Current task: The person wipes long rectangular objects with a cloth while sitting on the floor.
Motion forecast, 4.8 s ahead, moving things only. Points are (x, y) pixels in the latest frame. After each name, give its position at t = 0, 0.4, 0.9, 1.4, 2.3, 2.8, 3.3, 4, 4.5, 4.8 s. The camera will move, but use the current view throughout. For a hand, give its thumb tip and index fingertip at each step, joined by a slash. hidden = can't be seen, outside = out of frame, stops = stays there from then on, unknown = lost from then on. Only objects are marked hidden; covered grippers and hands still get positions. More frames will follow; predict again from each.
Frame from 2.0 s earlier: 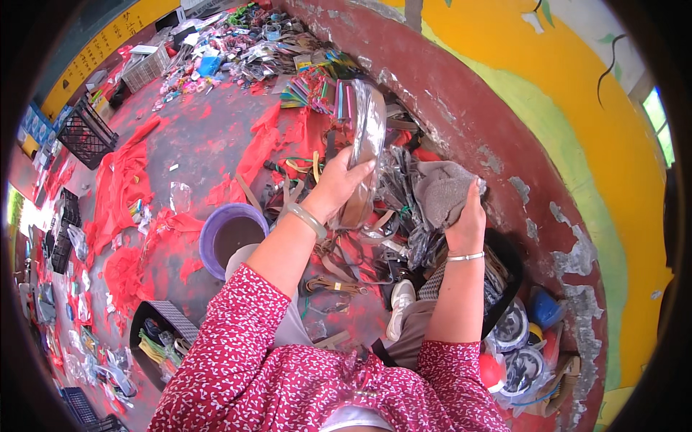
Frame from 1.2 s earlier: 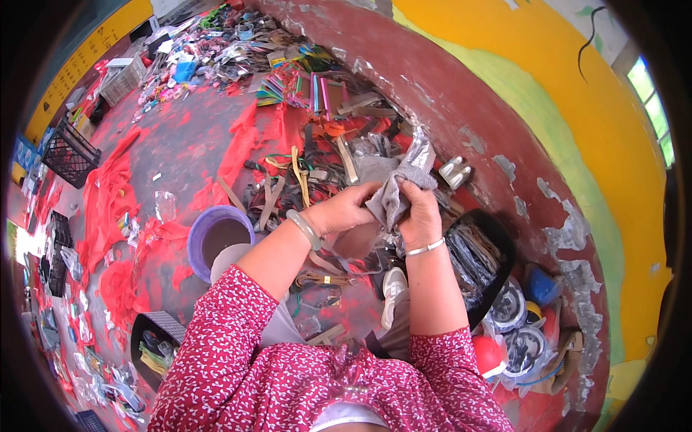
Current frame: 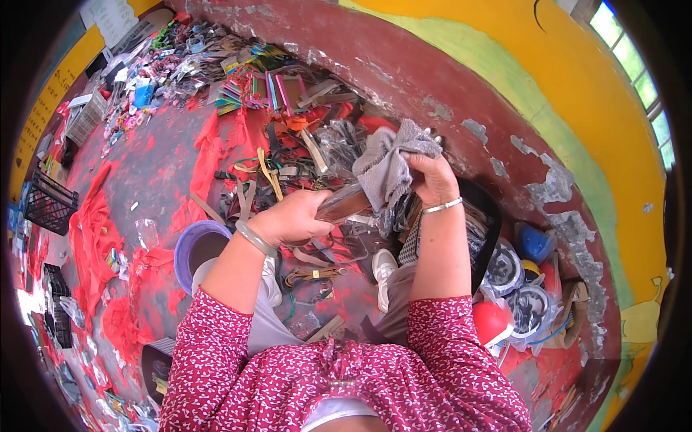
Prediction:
plastic-wrapped brown strip pack: (362, 194) (362, 196) (361, 201) (345, 191) (364, 204) (339, 189) (368, 205) (371, 200) (355, 207) (367, 208)
grey cloth: (391, 162) (388, 172) (396, 170) (469, 159) (426, 145) (441, 132) (402, 139) (411, 153) (425, 132) (399, 147)
left hand: (330, 227)/(334, 209) (330, 231)/(335, 216) (346, 236)/(351, 219) (337, 231)/(342, 213) (365, 235)/(377, 206) (341, 192)/(357, 181) (368, 227)/(378, 197) (353, 220)/(363, 186) (347, 216)/(367, 205) (367, 219)/(375, 208)
right hand: (405, 155)/(401, 133) (386, 159)/(387, 146) (401, 138)/(402, 137) (492, 142)/(482, 141) (424, 128)/(418, 130) (475, 137)/(451, 112) (386, 145)/(402, 130) (424, 136)/(418, 133) (440, 154)/(426, 126) (403, 139)/(407, 127)

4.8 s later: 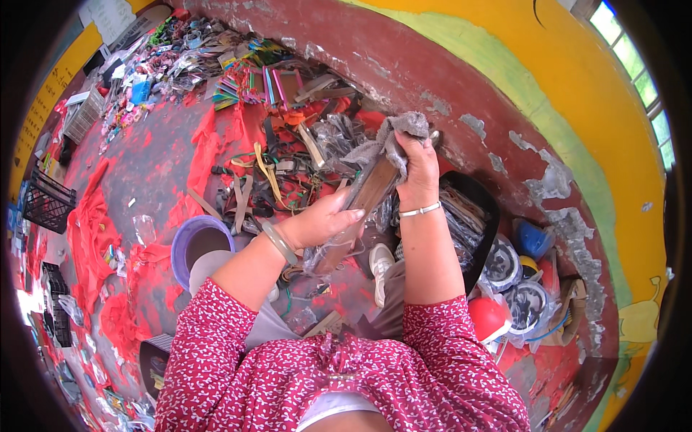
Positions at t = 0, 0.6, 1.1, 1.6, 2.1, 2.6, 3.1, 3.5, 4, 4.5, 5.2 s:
plastic-wrapped brown strip pack: (362, 202) (360, 191) (331, 166) (316, 151) (312, 153) (242, 146) (246, 146) (275, 140) (260, 134) stops
grey cloth: (395, 140) (398, 136) (348, 154) (392, 140) (325, 170) (308, 188) (338, 182) (318, 180) (332, 185) (319, 181) (305, 184)
left hand: (362, 212)/(371, 202) (357, 203)/(365, 186) (332, 177)/(341, 159) (303, 147)/(320, 146) (307, 144)/(315, 138) (224, 137)/(230, 131) (225, 138)/(236, 133) (257, 130)/(269, 131) (282, 133)/(296, 127) (269, 131)/(288, 135) (231, 130)/(271, 135)
right hand: (399, 132)/(403, 120) (418, 129)/(402, 124) (336, 154)/(329, 155) (420, 125)/(402, 113) (325, 158)/(320, 146) (322, 204)/(306, 198) (355, 166)/(343, 155) (325, 168)/(329, 151) (341, 159)/(335, 145) (319, 175)/(317, 154) (310, 175)/(327, 173)

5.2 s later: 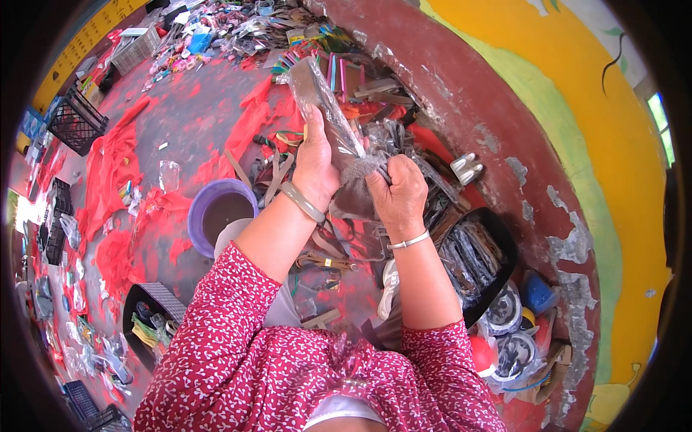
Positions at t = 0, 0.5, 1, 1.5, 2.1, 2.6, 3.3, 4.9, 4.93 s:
plastic-wrapped brown strip pack: (330, 122) (278, 113) (307, 119) (301, 132) (282, 123) (317, 124) (357, 125) (400, 200) (400, 200)
grey cloth: (362, 181) (426, 166) (345, 216) (349, 233) (340, 208) (337, 209) (362, 175) (439, 184) (439, 184)
left hand: (304, 105)/(341, 123) (243, 95)/(288, 110) (290, 106)/(321, 143) (309, 115)/(311, 144) (294, 115)/(293, 132) (327, 121)/(324, 153) (334, 112)/(361, 120) (400, 212)/(379, 196) (400, 214)/(381, 197)
right hand: (370, 174)/(388, 177) (478, 161)/(446, 139) (351, 176)/(351, 166) (364, 178)/(342, 169) (345, 196)/(346, 163) (342, 201)/(348, 196) (361, 186)/(368, 156) (452, 164)/(449, 158) (454, 164)/(451, 157)

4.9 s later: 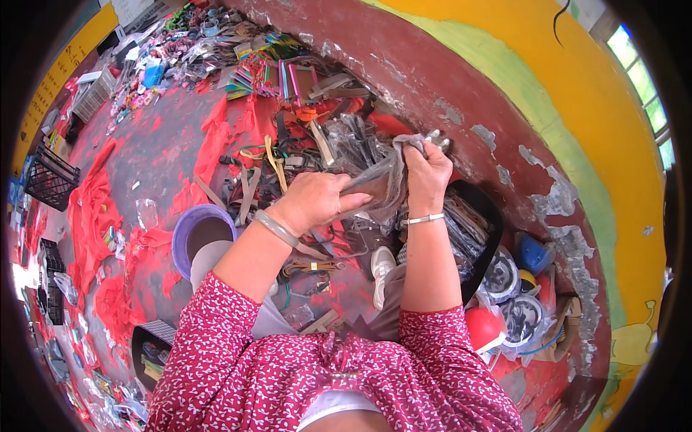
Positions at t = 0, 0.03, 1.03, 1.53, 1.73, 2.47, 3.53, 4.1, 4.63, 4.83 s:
plastic-wrapped brown strip pack: (362, 191) (362, 191) (356, 189) (342, 188) (334, 190) (342, 188) (336, 198) (335, 180) (352, 172) (349, 174)
grey cloth: (398, 167) (398, 167) (384, 152) (369, 155) (366, 156) (372, 174) (370, 181) (411, 169) (383, 167) (378, 166)
left hand: (364, 204)/(341, 191) (364, 205)/(343, 192) (362, 198)/(356, 181) (327, 136)/(336, 144) (325, 136)/(330, 144) (353, 183)/(343, 167) (352, 205)/(358, 190) (344, 185)/(351, 174) (360, 191)/(368, 174) (361, 170)/(367, 161)
right hand: (406, 144)/(403, 139) (409, 144)/(404, 139) (396, 143)/(394, 125) (369, 151)/(366, 131) (363, 151)/(360, 134) (372, 155)/(370, 146) (380, 156)/(382, 149) (462, 144)/(430, 131) (391, 146)/(387, 134) (387, 148)/(379, 137)

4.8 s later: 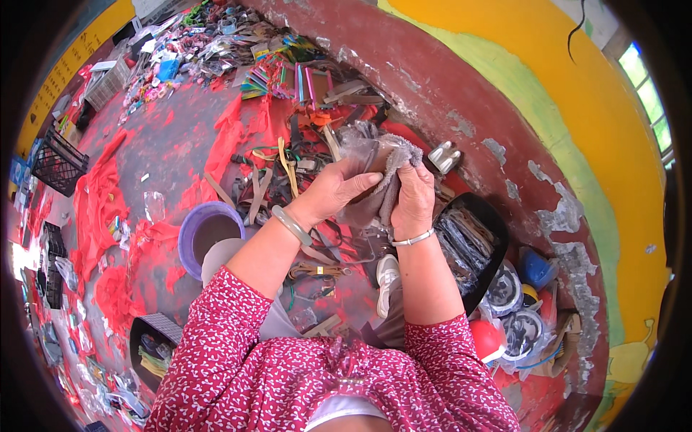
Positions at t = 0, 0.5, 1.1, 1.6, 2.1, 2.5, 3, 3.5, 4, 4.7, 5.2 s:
plastic-wrapped brown strip pack: (365, 181) (373, 187) (371, 191) (370, 188) (332, 161) (355, 167) (369, 180) (361, 188) (393, 191) (393, 183) (404, 186)
grey cloth: (394, 175) (397, 160) (405, 159) (398, 174) (443, 171) (371, 177) (410, 181) (375, 180) (428, 180) (407, 182) (428, 180)
left hand: (377, 178)/(383, 169) (379, 172)/(384, 169) (382, 165)/(388, 160) (375, 163)/(381, 161) (322, 133)/(332, 130) (359, 156)/(367, 142) (366, 164)/(367, 158) (368, 181)/(375, 171) (368, 221)/(377, 202) (378, 218)/(376, 197) (372, 219)/(375, 201)
right hand: (404, 157)/(396, 146) (396, 153)/(397, 148) (400, 150)/(401, 141) (408, 153)/(407, 147) (486, 150)/(456, 134) (373, 161)/(373, 142) (429, 153)/(423, 142) (375, 161)/(373, 149) (468, 145)/(461, 143) (427, 151)/(425, 145) (458, 148)/(450, 142)

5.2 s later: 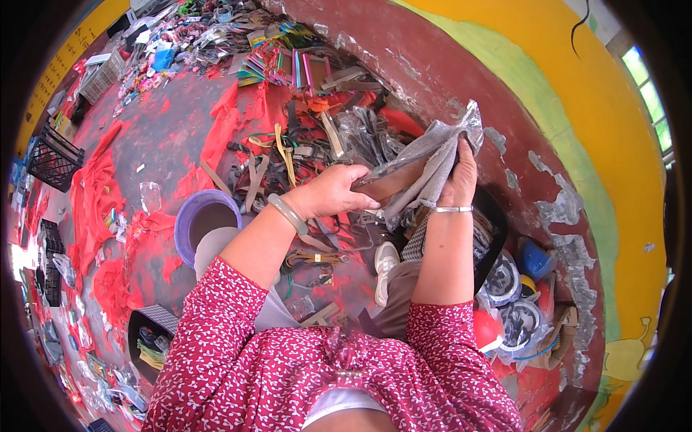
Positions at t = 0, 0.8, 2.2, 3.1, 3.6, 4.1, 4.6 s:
plastic-wrapped brown strip pack: (405, 173) (395, 135) (376, 111) (346, 115) (504, 165) (483, 227) (470, 217)
grey cloth: (430, 167) (364, 175) (343, 190) (330, 178) (352, 245) (359, 209) (362, 203)
left hand: (373, 206)/(376, 188) (362, 185)/(374, 167) (351, 176)/(361, 156) (339, 145)/(343, 149) (365, 189)/(360, 191) (357, 187)/(350, 194) (358, 189)/(351, 196)
right hand: (461, 135)/(453, 129) (379, 151)/(379, 139) (356, 154)/(352, 138) (353, 139)/(361, 139) (517, 164)/(508, 172) (491, 227)/(488, 228) (472, 211)/(473, 210)

